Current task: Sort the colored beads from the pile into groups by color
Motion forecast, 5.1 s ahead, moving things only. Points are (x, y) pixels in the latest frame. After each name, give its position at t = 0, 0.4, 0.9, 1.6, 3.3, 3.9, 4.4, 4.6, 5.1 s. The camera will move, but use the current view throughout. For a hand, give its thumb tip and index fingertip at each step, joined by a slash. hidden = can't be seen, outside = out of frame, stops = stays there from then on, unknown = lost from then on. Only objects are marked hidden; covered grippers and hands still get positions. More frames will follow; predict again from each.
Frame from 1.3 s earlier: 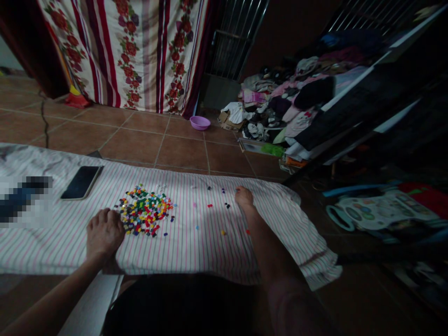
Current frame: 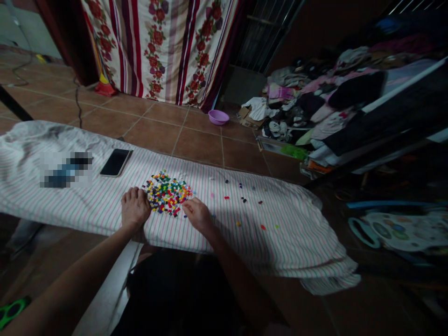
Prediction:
tan bead: hidden hidden hidden (165, 210) (266, 189) stops
right hand: (185, 207)/(183, 209) (167, 214)/(166, 214) (166, 211)/(166, 210) (166, 211)/(166, 210) (268, 193)/(264, 189) stops

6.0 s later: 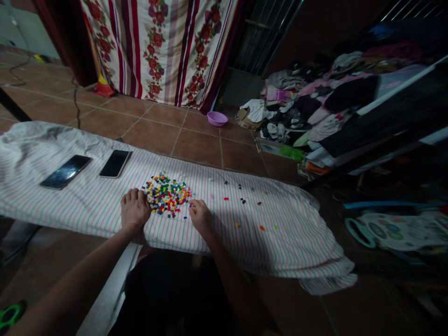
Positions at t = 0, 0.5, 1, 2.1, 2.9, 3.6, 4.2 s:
right hand: (193, 208)/(187, 203) (186, 206)/(181, 202) (179, 207)/(173, 204) (154, 204)/(153, 206) (154, 202)/(153, 203) (154, 203)/(151, 201) (165, 202)/(161, 201)

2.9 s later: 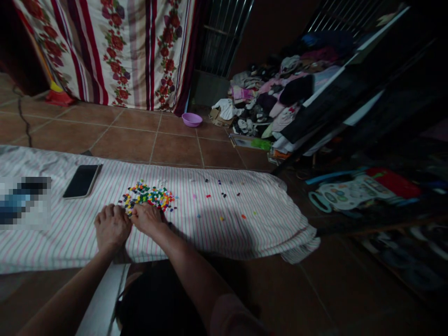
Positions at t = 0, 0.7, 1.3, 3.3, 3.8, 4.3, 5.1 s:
tan bead: hidden hidden (143, 213) (243, 184) stops
right hand: (133, 215)/(133, 215) (134, 215)/(130, 214) (145, 212)/(141, 212) (244, 185)/(241, 183) (241, 187)/(238, 183) (198, 206)/(192, 204) (170, 226)/(166, 224)

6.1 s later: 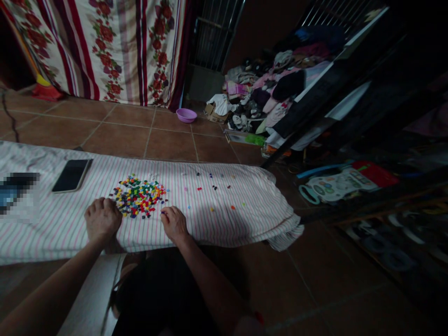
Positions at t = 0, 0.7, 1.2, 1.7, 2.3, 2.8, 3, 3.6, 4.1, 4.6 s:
dark purple bead: (163, 213) (209, 181) (214, 176) (212, 177) stops
light blue bead: (169, 190) (169, 190) (169, 190) (169, 190) (169, 190) (169, 190) (169, 190) (169, 190) (183, 204) (186, 212)
right hand: (163, 215)/(160, 213) (209, 183)/(206, 180) (218, 177)/(214, 175) (216, 177)/(212, 175) (209, 178)/(204, 176) (164, 214)/(159, 213) (158, 222)/(152, 222) (170, 191)/(166, 190) (185, 208)/(181, 205) (190, 216)/(184, 213)

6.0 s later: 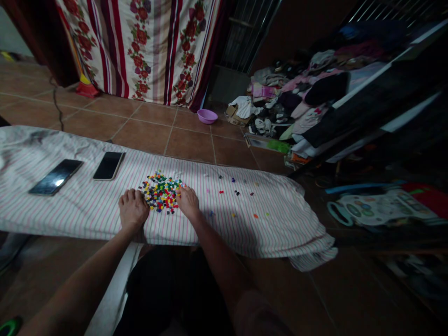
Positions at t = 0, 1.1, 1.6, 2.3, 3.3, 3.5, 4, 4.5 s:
golden yellow bead: hidden (173, 194) (208, 201) (230, 215) (233, 215) stops
right hand: (179, 196)/(176, 193) (175, 196)/(171, 193) (209, 203)/(205, 200) (232, 218)/(228, 216) (235, 217)/(231, 213) (227, 215)/(225, 210) (192, 195)/(187, 192) (186, 190)/(183, 189)

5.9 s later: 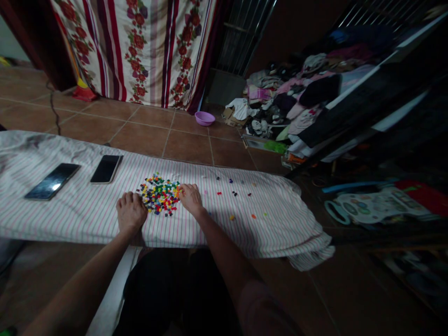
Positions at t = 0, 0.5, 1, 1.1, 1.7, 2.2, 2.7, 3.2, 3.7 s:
yellow bead: (180, 191) (182, 191) (212, 194) (219, 194) (267, 215) (263, 217) stops
right hand: (182, 193)/(179, 190) (181, 193)/(180, 193) (214, 199)/(210, 194) (222, 200)/(218, 195) (270, 219)/(265, 215) (264, 219)/(261, 214) stops

